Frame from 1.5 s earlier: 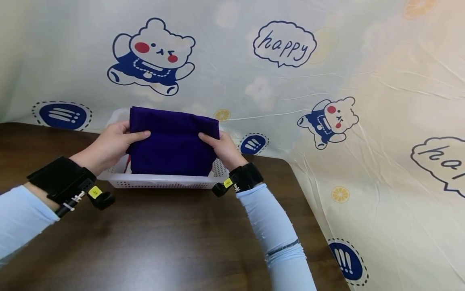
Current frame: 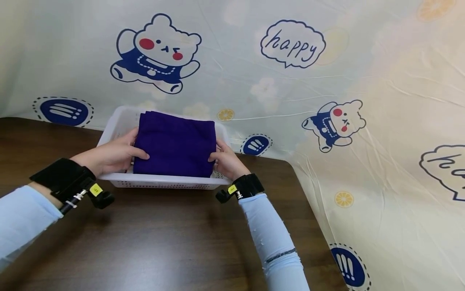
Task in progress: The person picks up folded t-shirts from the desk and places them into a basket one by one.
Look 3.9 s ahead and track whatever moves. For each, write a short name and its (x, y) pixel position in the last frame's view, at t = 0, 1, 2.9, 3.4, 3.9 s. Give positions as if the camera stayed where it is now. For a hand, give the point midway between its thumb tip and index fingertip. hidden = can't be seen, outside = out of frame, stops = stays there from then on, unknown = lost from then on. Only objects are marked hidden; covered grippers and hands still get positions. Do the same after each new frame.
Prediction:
left hand: (141, 142) (135, 142) (133, 154) (133, 153) unknown
right hand: (201, 148) (200, 145) (198, 157) (198, 158) (199, 154)

